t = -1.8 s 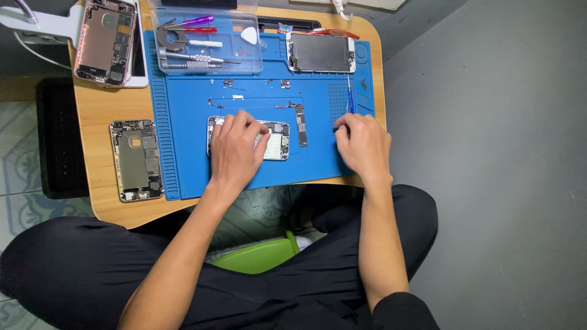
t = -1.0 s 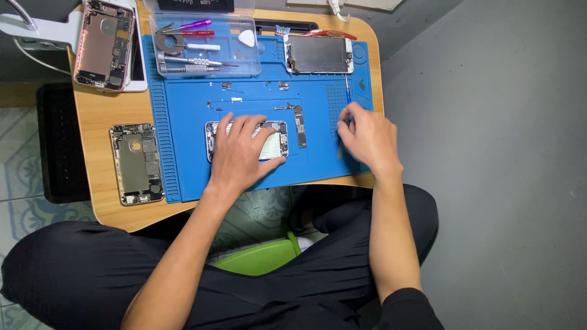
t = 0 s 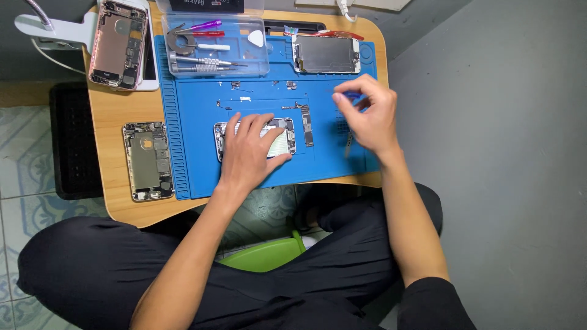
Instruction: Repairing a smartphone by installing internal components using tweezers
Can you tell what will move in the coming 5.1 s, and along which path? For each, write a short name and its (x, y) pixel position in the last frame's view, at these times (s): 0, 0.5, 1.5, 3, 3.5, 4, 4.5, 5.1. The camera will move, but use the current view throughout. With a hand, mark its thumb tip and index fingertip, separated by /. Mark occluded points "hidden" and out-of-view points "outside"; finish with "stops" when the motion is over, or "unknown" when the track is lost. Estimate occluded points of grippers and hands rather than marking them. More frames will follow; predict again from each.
blue-handled screwdriver: (349, 95) (298, 123) (294, 125) (290, 121) (283, 125) (289, 118) (289, 120) (296, 114)
right hand: (335, 92)/(336, 90) (293, 119)/(291, 124) (289, 122)/(288, 124) (294, 121)/(286, 109) (285, 126)/(281, 115) (292, 123)/(287, 106) (293, 124)/(286, 110) (299, 119)/(297, 105)

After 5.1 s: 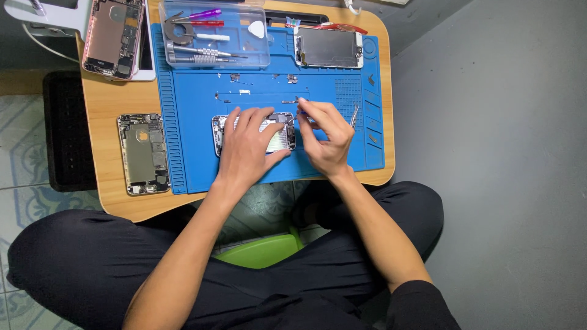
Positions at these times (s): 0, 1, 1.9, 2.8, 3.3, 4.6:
blue-handled screwdriver: (298, 108) (301, 115) (379, 89) (364, 90) (359, 93) (359, 93)
left hand: (285, 150)/(280, 127) (281, 127)/(280, 127) (283, 127)/(282, 128) (284, 130)/(286, 129) (286, 134)/(287, 132) (288, 129)/(289, 130)
right hand: (301, 114)/(299, 99) (311, 108)/(317, 96) (378, 92)/(382, 89) (365, 103)/(364, 99) (352, 124)/(357, 132) (327, 128)/(314, 119)

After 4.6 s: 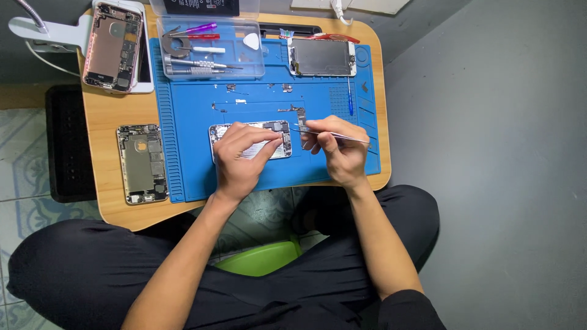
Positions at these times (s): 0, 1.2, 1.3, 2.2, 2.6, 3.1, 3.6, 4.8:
silver metal tweezers: (332, 134) (319, 146) (319, 147) (318, 147) (317, 146) (317, 144) (331, 119) (339, 108)
left hand: (281, 136)/(281, 137) (278, 135)/(280, 136) (278, 135)/(280, 136) (277, 135)/(276, 137) (276, 134)/(276, 136) (277, 134)/(276, 133) (275, 134)/(273, 128) (270, 141)/(268, 141)
right hand: (319, 134)/(306, 126) (296, 142)/(294, 144) (296, 142)/(293, 143) (293, 141)/(291, 143) (291, 140)/(291, 142) (290, 139)/(289, 142) (309, 112)/(307, 114) (327, 105)/(324, 103)

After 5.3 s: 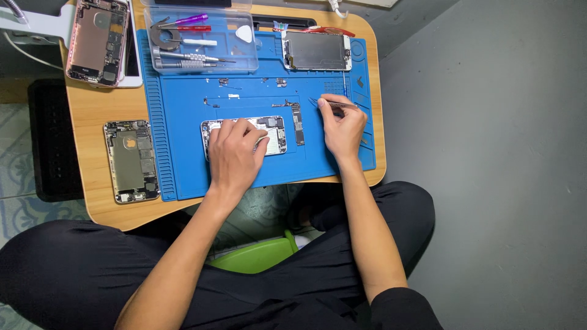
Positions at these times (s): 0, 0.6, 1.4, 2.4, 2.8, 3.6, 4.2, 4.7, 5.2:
silver metal tweezers: (335, 103) (321, 116) (292, 136) (330, 113) (397, 72) (390, 65) (341, 99) stops
right hand: (323, 100)/(321, 97) (304, 111)/(306, 110) (282, 130)/(280, 134) (318, 111)/(315, 113) (385, 69)/(381, 72) (378, 66)/(376, 65) (343, 105)/(336, 97) (339, 106)/(334, 94) (344, 107)/(333, 96)

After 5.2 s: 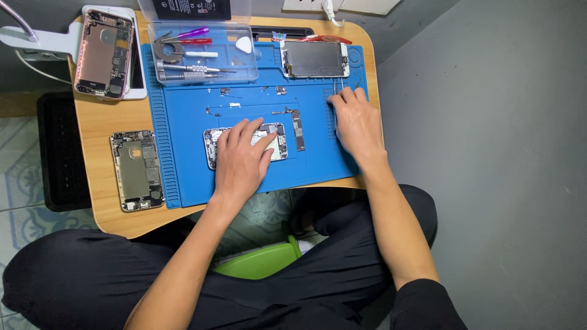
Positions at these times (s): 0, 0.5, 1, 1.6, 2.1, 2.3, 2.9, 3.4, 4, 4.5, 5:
blue-handled screwdriver: (342, 85) (342, 85) (343, 95) (316, 102) (273, 120) (273, 120) (273, 122) (266, 127) (261, 124) (267, 122) (254, 132)
right hand: (343, 113)/(332, 102) (347, 108)/(341, 93) (345, 101)/(351, 106) (326, 95)/(323, 91) (291, 110)/(289, 118) (288, 111)/(289, 118) (286, 115)/(286, 121) (279, 116)/(278, 119) (282, 121)/(274, 109) (286, 117)/(283, 105) (276, 124)/(271, 114)

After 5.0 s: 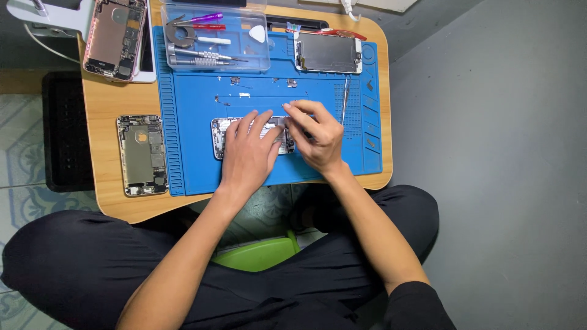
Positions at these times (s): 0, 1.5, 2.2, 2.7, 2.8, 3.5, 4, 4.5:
blue-handled screwdriver: (285, 119) (290, 116) (295, 112) (303, 109) (306, 108) (305, 119) (306, 119) (387, 88)
left hand: (278, 141)/(278, 130) (278, 140)/(279, 127) (277, 141)/(279, 127) (278, 141)/(280, 126) (278, 142)/(280, 126) (290, 140)/(289, 131) (285, 135)/(285, 134) (288, 141)/(287, 142)
right hand: (287, 117)/(283, 105) (292, 114)/(288, 101) (295, 114)/(291, 98) (305, 108)/(307, 90) (311, 104)/(315, 86) (308, 111)/(315, 97) (309, 110)/(316, 100) (384, 84)/(389, 84)

